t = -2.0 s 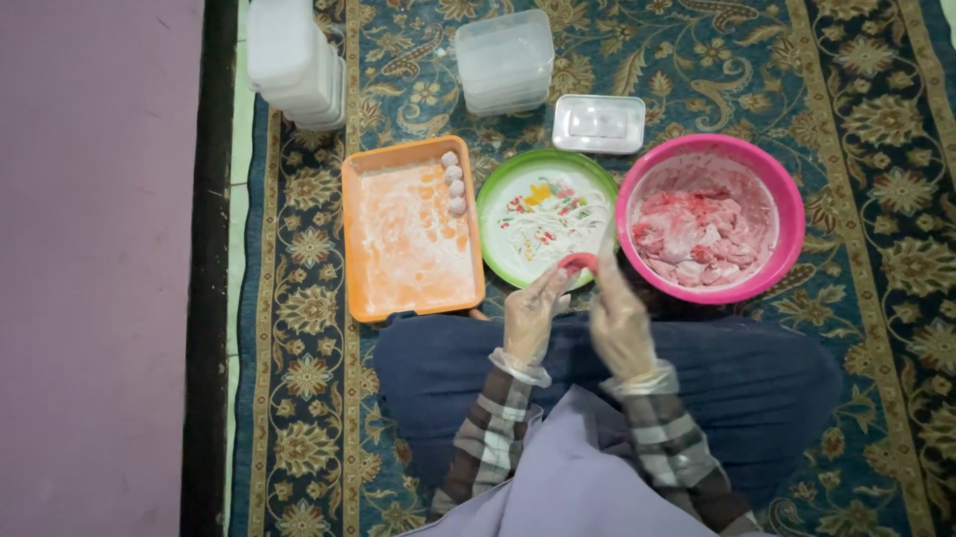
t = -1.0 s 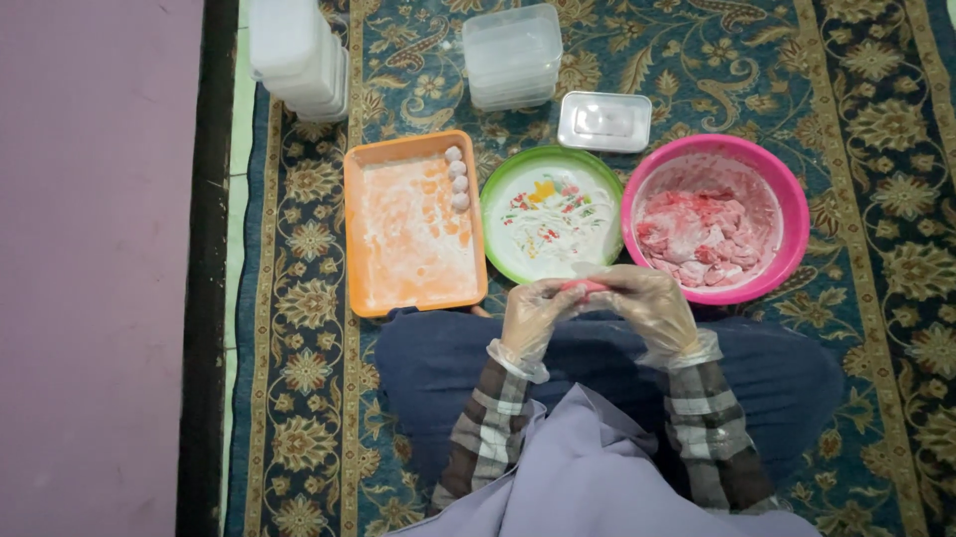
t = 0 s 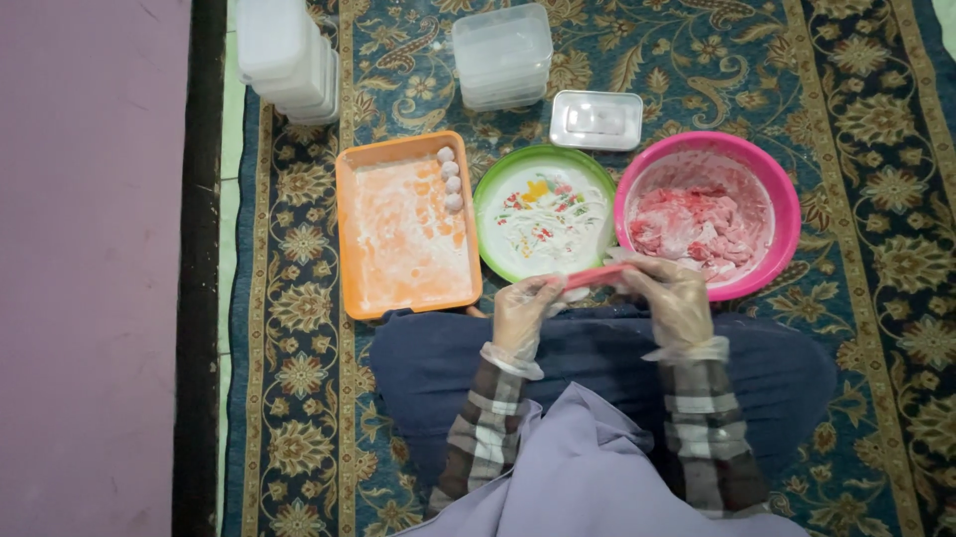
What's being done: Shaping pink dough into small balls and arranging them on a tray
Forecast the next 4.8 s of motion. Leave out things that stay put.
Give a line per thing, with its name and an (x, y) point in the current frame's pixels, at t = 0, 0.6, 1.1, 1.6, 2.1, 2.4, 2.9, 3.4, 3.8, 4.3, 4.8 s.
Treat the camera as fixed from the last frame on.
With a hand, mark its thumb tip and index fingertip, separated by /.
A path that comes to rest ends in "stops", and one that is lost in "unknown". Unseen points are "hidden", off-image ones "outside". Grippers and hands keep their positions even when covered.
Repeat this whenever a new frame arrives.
small piece of pink dough: (593, 274) (566, 278) (585, 287) (594, 290) (575, 261) (563, 273) (580, 293) (587, 295) (592, 293) (564, 266) (574, 298)
left hand: (563, 281)/(558, 275) (572, 277)/(567, 272) (570, 282)/(565, 281) (562, 287)/(556, 285) (546, 280)/(556, 265) (576, 282)/(563, 268) (571, 291)/(565, 291) (570, 293)/(563, 291) (564, 294)/(556, 289) (572, 280)/(565, 267) (579, 293)/(569, 281)
right hand: (616, 276)/(622, 256) (574, 301)/(581, 252) (590, 296)/(590, 274) (623, 294)/(626, 273) (590, 295)/(593, 252) (574, 307)/(582, 259) (583, 306)/(575, 283) (605, 300)/(602, 280) (617, 298)/(616, 277) (575, 304)/(569, 265) (563, 306)/(552, 280)

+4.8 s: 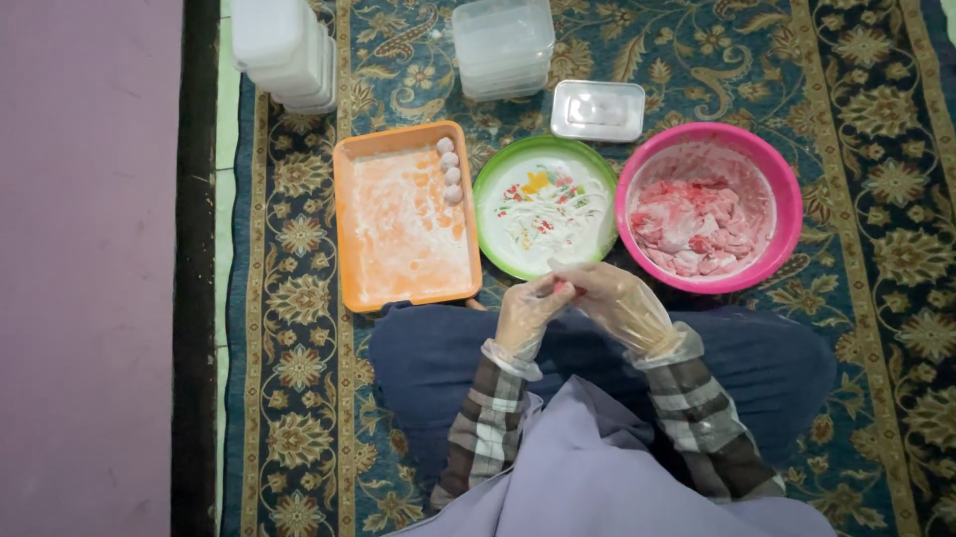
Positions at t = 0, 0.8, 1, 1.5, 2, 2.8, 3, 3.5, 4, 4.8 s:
small piece of pink dough: (574, 291) (592, 294) (593, 292) (598, 282) (585, 257) (569, 293) (586, 295) (600, 289) (590, 279) (571, 293)
left hand: (578, 285)/(568, 273) (581, 289)/(576, 286) (578, 289)/(571, 285) (562, 282)/(555, 278) (560, 273)/(560, 259) (581, 292)/(573, 287) (593, 297)/(582, 290) (580, 295)/(572, 286) (574, 286)/(569, 278) (585, 300)/(577, 288)
right hand: (562, 298)/(551, 272) (605, 293)/(610, 280) (609, 292)/(618, 277) (629, 279)/(639, 261) (614, 285)/(608, 252) (576, 300)/(568, 283) (604, 297)/(597, 281) (629, 291)/(630, 276) (617, 284)/(615, 266) (575, 314)/(567, 285)

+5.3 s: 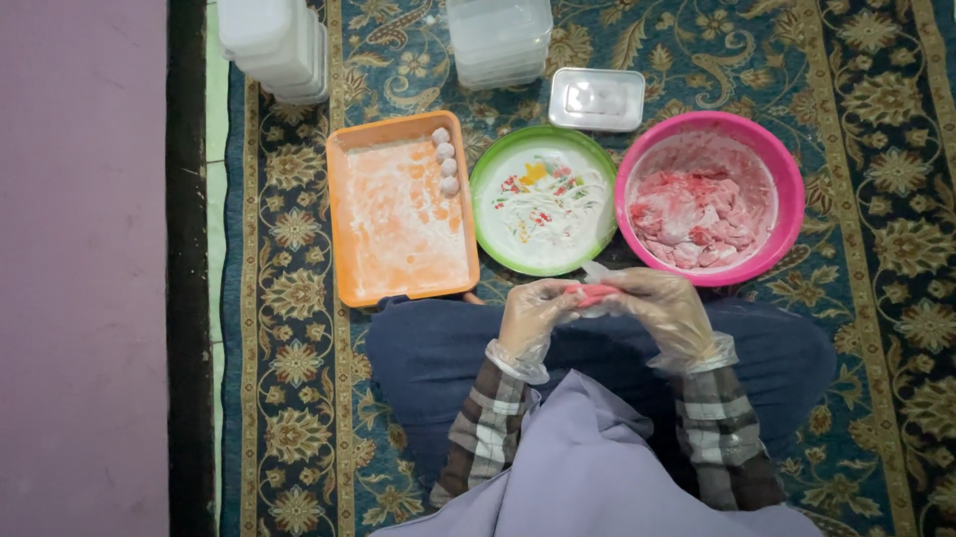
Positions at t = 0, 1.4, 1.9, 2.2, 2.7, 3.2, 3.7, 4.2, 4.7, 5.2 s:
small piece of pink dough: (592, 292) (569, 256) (566, 274) (574, 282) (580, 280) (588, 275) (586, 256) (559, 266) (575, 277) (591, 274)
left hand: (585, 291)/(578, 286) (564, 267)/(568, 253) (570, 273)/(563, 264) (577, 278)/(568, 271) (575, 276)/(564, 273) (564, 274)/(557, 268) (565, 267)/(561, 259) (572, 269)/(564, 254) (580, 273)/(571, 267) (576, 276)/(567, 268)
right hand: (604, 299)/(602, 279) (589, 283)/(578, 240) (564, 293)/(565, 253) (569, 292)/(565, 272) (593, 283)/(590, 266) (608, 279)/(607, 262) (608, 262)/(605, 244) (571, 287)/(579, 237) (590, 282)/(582, 263) (614, 277)/(615, 257)

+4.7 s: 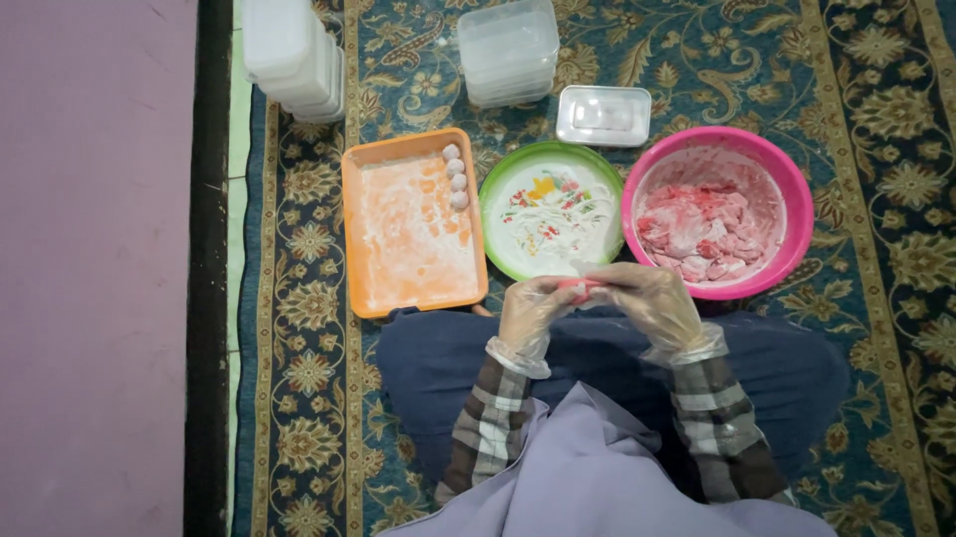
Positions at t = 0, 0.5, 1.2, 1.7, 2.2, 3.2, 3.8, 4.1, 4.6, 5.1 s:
small piece of pink dough: (580, 288) (595, 285) (578, 261) (570, 278) (550, 294) hidden (545, 307) (548, 307) (552, 308) (552, 298)
left hand: (584, 285)/(576, 279) (580, 287)/(572, 279) (563, 273)/(569, 263) (572, 275)/(574, 266) (523, 271)/(556, 254) (524, 277)/(556, 252) (515, 283)/(542, 255) (496, 322)/(518, 256) (505, 278)/(544, 244) (512, 288)/(546, 263)
right hand: (594, 293)/(586, 275) (617, 288)/(618, 269) (598, 291)/(592, 250) (567, 283)/(582, 236) (546, 326)/(553, 279) (524, 370)/(536, 299) (533, 354)/(544, 282) (519, 388)/(520, 290) (539, 371)/(557, 283) (525, 312)/(540, 243)

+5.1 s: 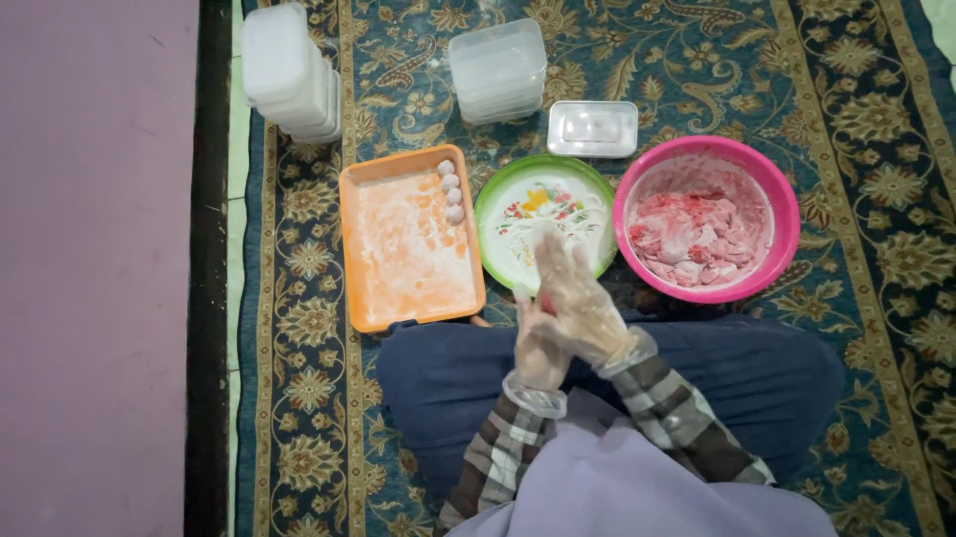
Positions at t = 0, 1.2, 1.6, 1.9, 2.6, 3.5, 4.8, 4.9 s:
small piece of pink dough: (547, 303) (543, 316) (541, 319) (553, 304) (555, 298) (555, 294) (536, 323) (546, 308)
left hand: (508, 294)/(540, 270) (512, 277)/(544, 254) (570, 293)/(556, 259) (509, 279)/(548, 253) (517, 281)/(551, 258) (519, 283)/(548, 258) (500, 281)/(529, 257) (497, 281)/(524, 257)
right hand: (521, 316)/(533, 249) (533, 397)/(544, 304) (516, 339)/(524, 264) (534, 360)/(554, 282) (544, 304)/(553, 242) (537, 316)/(550, 247) (536, 338)/(531, 305) (546, 321)/(549, 293)

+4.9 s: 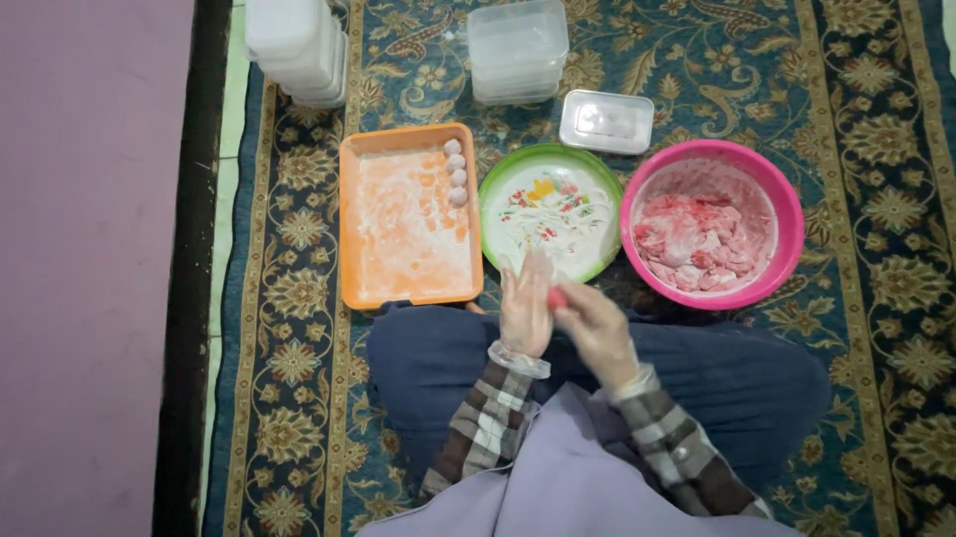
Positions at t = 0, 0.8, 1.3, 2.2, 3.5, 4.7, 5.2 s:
small piece of pink dough: (556, 300) (563, 227) (563, 227) hidden hidden (453, 207) (460, 208)
left hand: (505, 268)/(534, 246) (468, 261)/(481, 246) (540, 235)/(520, 211) (572, 233)/(574, 219) (543, 228)/(540, 227) (466, 196)/(457, 196) (470, 211)/(459, 211)
right hand: (553, 314)/(559, 285) (591, 234)/(594, 221) (592, 279)/(594, 262) (595, 276)/(593, 260) (590, 278)/(593, 259) stops

